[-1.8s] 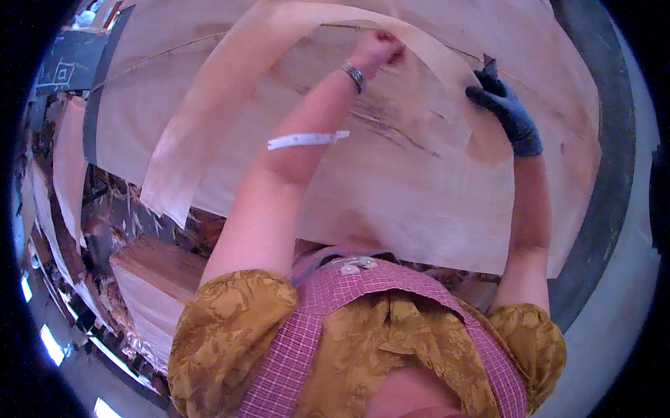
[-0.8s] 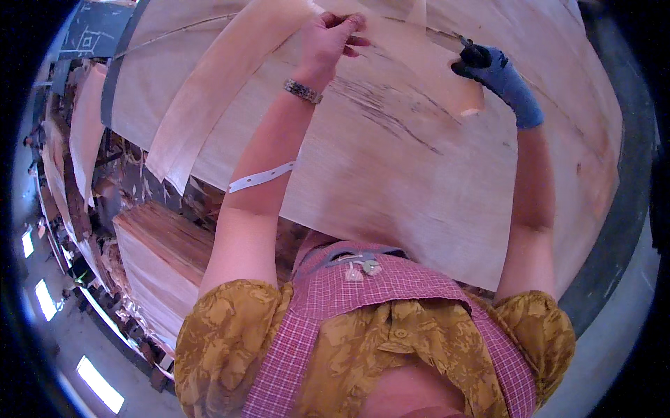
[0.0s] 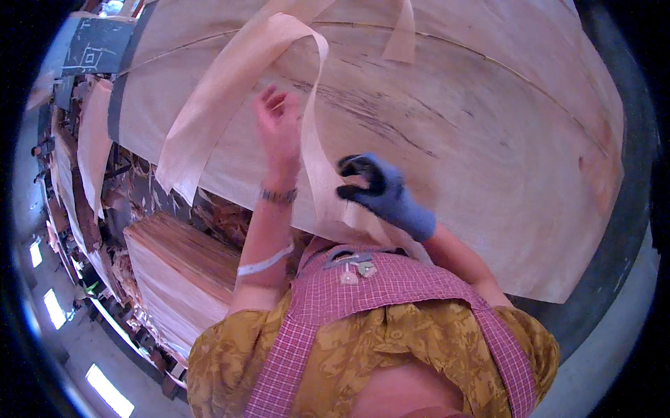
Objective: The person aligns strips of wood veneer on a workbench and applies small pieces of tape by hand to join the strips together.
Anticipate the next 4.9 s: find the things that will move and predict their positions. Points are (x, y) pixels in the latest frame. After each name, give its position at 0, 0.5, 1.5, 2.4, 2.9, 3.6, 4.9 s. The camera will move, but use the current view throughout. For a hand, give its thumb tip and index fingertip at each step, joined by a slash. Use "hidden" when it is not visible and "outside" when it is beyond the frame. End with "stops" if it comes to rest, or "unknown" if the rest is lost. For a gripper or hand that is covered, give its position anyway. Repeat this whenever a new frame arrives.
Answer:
long narrow veneer strip: (276, 34) (264, 44) (264, 44) (264, 44) (264, 44) (264, 44) (230, 32)
small metal knife: (345, 166) (342, 180) (421, 97) (412, 116) (415, 110) (415, 102) (353, 178)
white tape strip: (266, 262) (290, 224) (402, 105) (381, 122) (387, 122) (380, 119) (386, 125)
left hand: (293, 96)/(274, 87) (345, 56)/(336, 50) (375, 171)/(367, 132) (377, 151)/(369, 120) (388, 153)/(382, 118) (375, 136)/(366, 102) (244, 91)/(230, 64)
right hand: (341, 193)/(346, 167) (328, 216)/(321, 198) (408, 115)/(412, 119) (406, 132)/(409, 137) (409, 129)/(410, 130) (398, 116)/(396, 113) (337, 177)/(357, 177)

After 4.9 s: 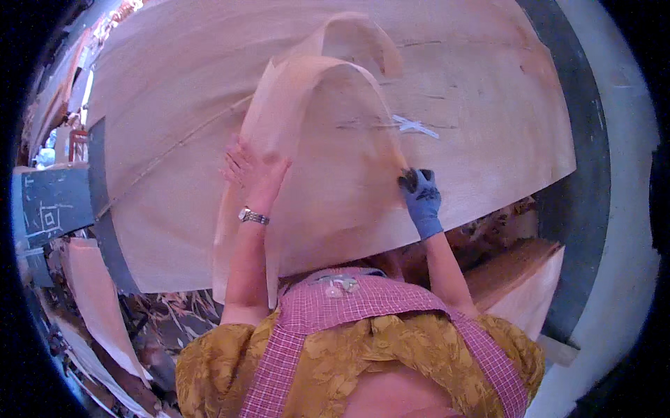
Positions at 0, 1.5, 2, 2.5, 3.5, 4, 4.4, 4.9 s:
small metal knife: (412, 175) hidden hidden (118, 266) hidden hidden (130, 229) (143, 299)
long thin bamboo stick: (239, 103) (239, 103) (265, 231) (170, 160) (163, 169) (187, 180) hidden hidden
large veneer sheet with dark cracks: (335, 104) (335, 104) (335, 104) (335, 104) (144, 122) (142, 168) (169, 221) (175, 237)
left hand: (276, 157)/(249, 136) (169, 254)/(177, 242) (132, 238)/(140, 227) (119, 210)/(121, 192) (123, 59)/(126, 58) (154, 193)/(156, 189) (179, 278)/(184, 277) (173, 304)/(178, 298)
right hand: (401, 181)/(413, 173) (176, 298)/(174, 281) (183, 313)/(182, 310) (114, 253)/(118, 249) (107, 232)/(110, 230) (118, 214)/(125, 216) (123, 221)/(132, 229) (131, 233)/(137, 235)

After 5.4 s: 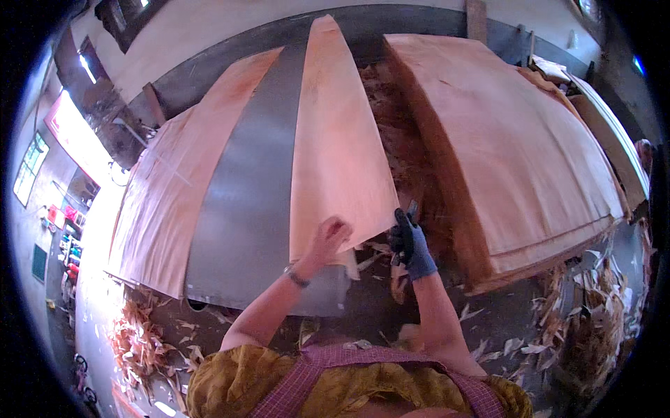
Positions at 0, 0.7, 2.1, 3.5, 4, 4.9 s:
small metal knife: (412, 212) (594, 187) (604, 202) (595, 208) (594, 211) (591, 219)
large veneer sheet with dark cracks: (340, 152) (470, 140) (511, 151) (504, 156) (504, 155) (504, 186)
left hand: (351, 227)/(350, 232) (408, 243)/(420, 241) (512, 228)/(503, 228) (495, 237)/(487, 236) (483, 248)/(478, 249) (474, 255)/(466, 266)
right hand: (401, 212)/(402, 224) (589, 187)/(591, 197) (602, 202)/(600, 203) (593, 209)/(593, 204) (593, 213)/(592, 208) (590, 221)/(590, 216)

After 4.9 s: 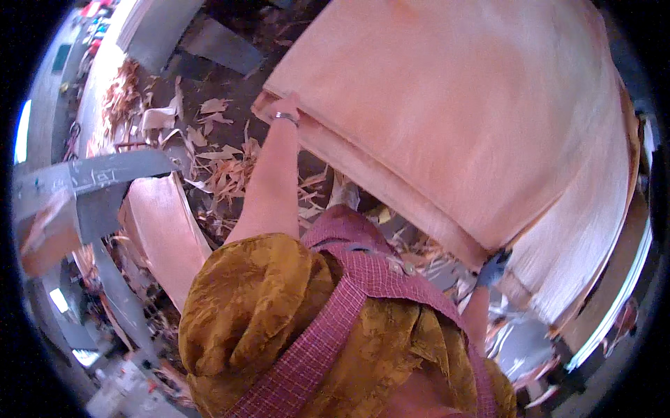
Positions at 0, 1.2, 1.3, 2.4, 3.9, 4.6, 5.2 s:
small metal knife: (507, 254) hidden hidden (392, 185) hidden hidden (147, 39)
long thin bamboo stick: hidden hidden hidden outside hidden hidden (151, 13)
large veneer sheet with dark cracks: (461, 89) outside stops
small pointed veneer sliver: hidden hidden hidden hidden hidden (205, 108) (136, 60)
left hand: (292, 92)/(288, 99) (428, 204)/(455, 182) (427, 204)/(454, 181) (298, 166)/(304, 143) (205, 114)/(204, 114) (201, 103)/(204, 104) (129, 72)/(140, 64)
right hand: (502, 251)/(510, 249) (489, 284)/(486, 287) (488, 288)/(486, 291) (382, 177)/(376, 182) (158, 41)/(159, 39) unknown

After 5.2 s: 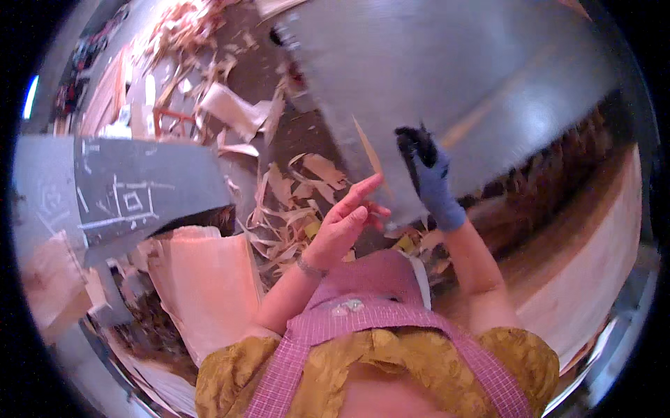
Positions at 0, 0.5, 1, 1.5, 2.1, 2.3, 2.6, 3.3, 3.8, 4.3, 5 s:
small metal knife: (424, 134) (572, 243) (583, 303) (590, 320) (592, 315) (591, 315) (588, 316) (590, 328) (585, 256) hidden hidden
long thin bamboo stick: (487, 104) (539, 66) stops
small pointed veneer sliver: (367, 148) (563, 223) (586, 284) (591, 310) (590, 305) (590, 305) (588, 308) (595, 312) hidden hidden hidden
left hand: (366, 209)/(377, 180) (561, 233)/(562, 226) (612, 186)/(610, 188) (605, 199)/(602, 198) (600, 215)/(597, 212) (600, 217)/(596, 213) (598, 215)/(594, 211) (596, 195)/(593, 192) unknown
right hand: (407, 147)/(405, 134) (563, 243)/(561, 238) (583, 296)/(582, 293) (590, 313)/(589, 312) (590, 309)/(587, 311) (589, 309)/(587, 311) (588, 312)/(584, 320) (593, 318)/(587, 324) (584, 249)/(583, 248) (650, 210)/(653, 202) unknown

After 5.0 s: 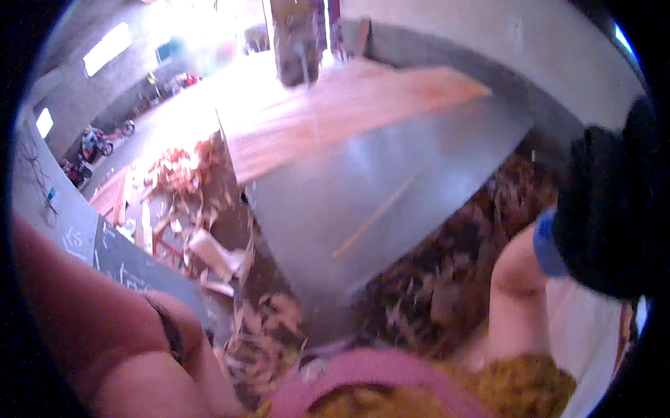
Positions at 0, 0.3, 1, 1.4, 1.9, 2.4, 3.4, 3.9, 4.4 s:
small metal knife: hidden hidden hidden hidden (243, 186) (255, 176) (251, 96) (234, 99) (233, 115)
long thin bamboo stick: (403, 188) (403, 188) (411, 176) (393, 164) (288, 137) (280, 113) hidden hidden (208, 142)
large veneer sheet with reddish patch: (345, 110) (345, 110) (345, 110) (283, 139) (276, 122) (287, 118) (263, 102) (255, 91) (256, 95)
left hand: (273, 385)/(338, 300) (135, 334)/(156, 292) (202, 216)/(205, 208) (253, 213)/(258, 203) (222, 180)/(220, 182) (225, 158)/(222, 164) (215, 140)/(222, 138) (213, 136)/(215, 139) (214, 143)/(214, 145)
right hand: (596, 208)/(577, 149) (350, 197)/(350, 187) (363, 255)/(376, 255) (346, 256)/(354, 256) (240, 183)/(242, 185) (254, 179)/(263, 180) (246, 98)/(250, 99) (230, 100)/(237, 100) (226, 116)/(235, 115)

